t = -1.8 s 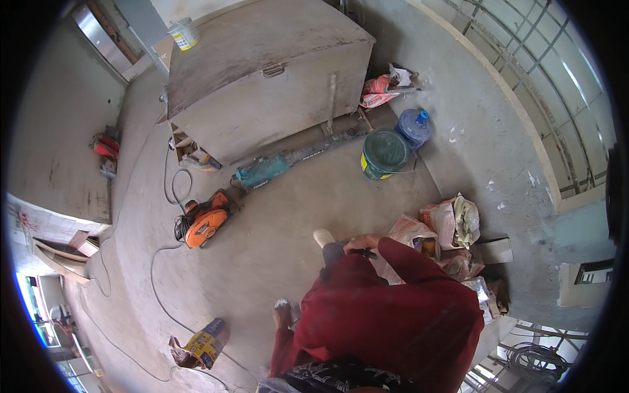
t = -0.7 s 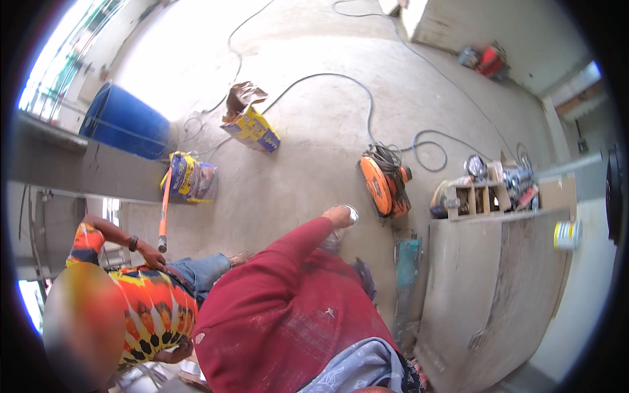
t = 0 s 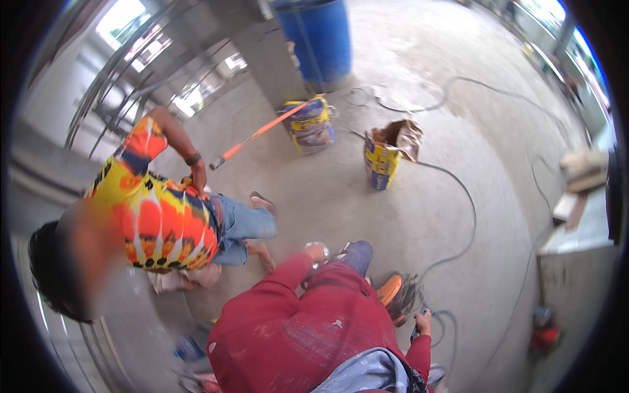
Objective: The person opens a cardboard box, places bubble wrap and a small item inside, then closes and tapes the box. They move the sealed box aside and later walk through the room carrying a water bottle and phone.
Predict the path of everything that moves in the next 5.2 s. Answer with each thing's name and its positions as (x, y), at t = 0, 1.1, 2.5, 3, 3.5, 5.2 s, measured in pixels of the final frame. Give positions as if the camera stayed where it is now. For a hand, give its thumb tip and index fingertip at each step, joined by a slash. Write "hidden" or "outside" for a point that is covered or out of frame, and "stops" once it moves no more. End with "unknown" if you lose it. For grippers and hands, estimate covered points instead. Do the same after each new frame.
clear plastic bottle: (314, 258) (482, 166) (562, 282) (567, 330) (555, 360) hidden
black smartphone: (420, 322) (442, 274) (528, 333) (524, 353) hidden hidden
left hand: (325, 259)/(319, 255) (493, 174)/(485, 168) (563, 288)/(565, 286) (563, 339)/(561, 336) (550, 368)/(549, 363) unknown
right hand: (415, 316)/(422, 309) (445, 265)/(441, 272) (530, 330)/(527, 333) (528, 349)/(523, 353) (521, 370)/(515, 371) unknown

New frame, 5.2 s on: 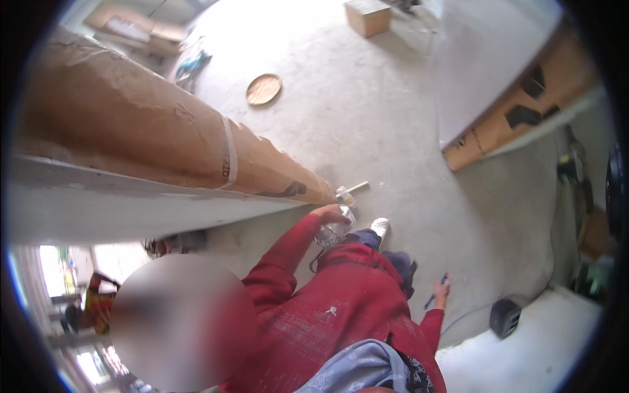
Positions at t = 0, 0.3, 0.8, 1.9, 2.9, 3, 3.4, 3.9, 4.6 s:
clear plastic bottle: (334, 227) (337, 228) (380, 252) (426, 279) (414, 275) (426, 297) (407, 332) (403, 338) (375, 368)
black smartphone: (436, 292) (405, 200) (445, 151) (358, 199) (322, 313) (332, 316) (319, 327) (317, 351) (289, 344)
left hand: (347, 227)/(338, 223) (347, 218)/(337, 223) (394, 247)/(384, 254) (415, 279)/(419, 284) (411, 290)/(418, 279) (416, 309)/(424, 300) (396, 340)/(408, 334) (392, 353)/(396, 344) (367, 374)/(377, 369)
right hand: (437, 280)/(447, 274) (430, 252)/(433, 243) (437, 149)/(433, 142) (366, 205)/(355, 203) (330, 309)/(328, 313) (336, 314)/(336, 320) (323, 326)/(323, 326) (314, 353)/(315, 354) (293, 350)/(290, 343)

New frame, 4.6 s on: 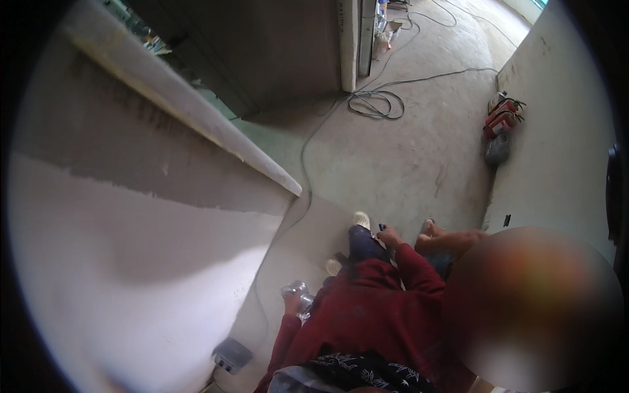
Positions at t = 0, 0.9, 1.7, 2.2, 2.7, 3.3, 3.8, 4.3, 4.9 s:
clear plastic bottle: (300, 298) hidden (310, 133) (344, 119) (328, 113) (323, 119) (236, 118) (198, 142) (176, 198)
black smartphone: (383, 234) (408, 168) (385, 101) (370, 70) (337, 78) (279, 85) (224, 103) (180, 141) (171, 217)
right hand: (377, 235)/(380, 228) (402, 163)/(401, 156) (408, 117)/(403, 113) (366, 71)/(361, 73) (332, 81)/(329, 83) (277, 90)/(275, 93) (218, 109)/(218, 115) (165, 150)/(170, 153) (149, 234)/(152, 236)

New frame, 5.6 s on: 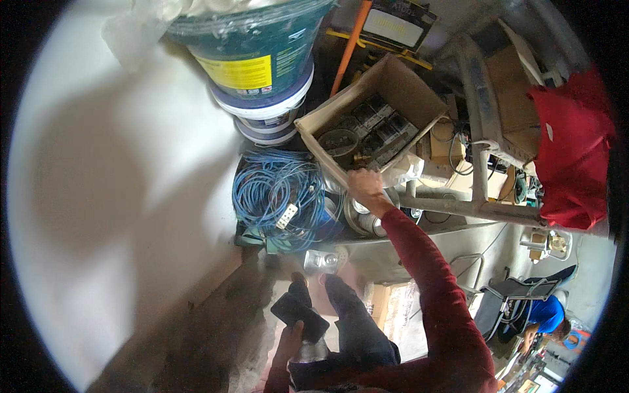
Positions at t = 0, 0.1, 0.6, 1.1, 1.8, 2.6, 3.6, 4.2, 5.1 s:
clear plastic bottle: (311, 349) (308, 347) (305, 350) (307, 351) (340, 229) (378, 250) (373, 279) (376, 282) (325, 305)
black smartphone: (300, 316) (297, 315) (297, 323) (300, 323) (315, 203) (367, 214) (377, 246) (380, 250) (306, 284)
open cardboard box: (371, 123) (379, 122) (392, 138) (402, 147) (395, 145) (396, 141) (396, 141) (396, 141) (382, 144)
left hand: (294, 321)/(296, 332) (294, 319)/(297, 330) (296, 325)/(301, 332) (299, 326)/(304, 340) (303, 210)/(319, 205) (355, 223)/(369, 222) (367, 252)/(378, 253) (373, 261)/(381, 260) (310, 288)/(324, 290)
right hand: (351, 179)/(355, 178) (366, 179)/(373, 179) (428, 170)/(433, 160) (453, 192)/(456, 181) (433, 212)/(433, 187) (318, 138)/(321, 133) (346, 160)/(334, 154) (342, 155)/(337, 151) (317, 198)/(321, 158)

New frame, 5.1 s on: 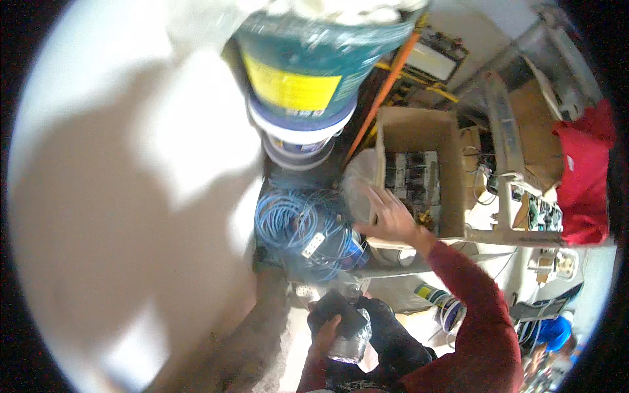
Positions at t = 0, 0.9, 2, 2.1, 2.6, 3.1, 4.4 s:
clear plastic bottle: (351, 334) (317, 347) (319, 349) (328, 350) (368, 334) (371, 314) (353, 340)
black smartphone: (332, 313) (314, 307) (351, 329) (360, 331) (404, 326) (400, 308) (377, 344)
open cardboard box: (417, 177) (421, 181) (449, 238) stops
left hand: (336, 318)/(349, 319) (306, 314)/(318, 327) (348, 330)/(337, 340) (357, 339)/(348, 332) (403, 330)/(391, 314) (406, 310)/(392, 295) (375, 352)/(370, 335)
right hand: (359, 229)/(364, 189) (351, 206)/(351, 208) (366, 359)/(365, 356) (371, 368)/(368, 365) (326, 391)/(320, 390) (334, 371)/(328, 369) outside

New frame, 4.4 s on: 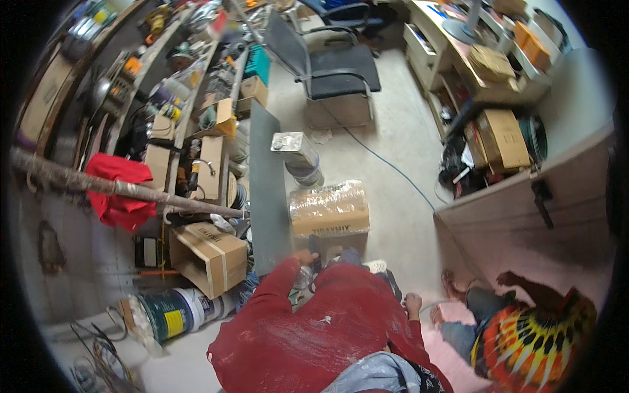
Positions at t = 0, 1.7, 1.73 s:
clear plastic bottle: (304, 278) (389, 229) (386, 228)
black smartphone: (314, 253) (417, 216) (415, 213)
left hand: (318, 255)/(307, 260) (412, 220)/(400, 216) (408, 217)/(395, 214)
right hand: (406, 293)/(403, 294) (421, 294)/(421, 295) (428, 287)/(429, 288)

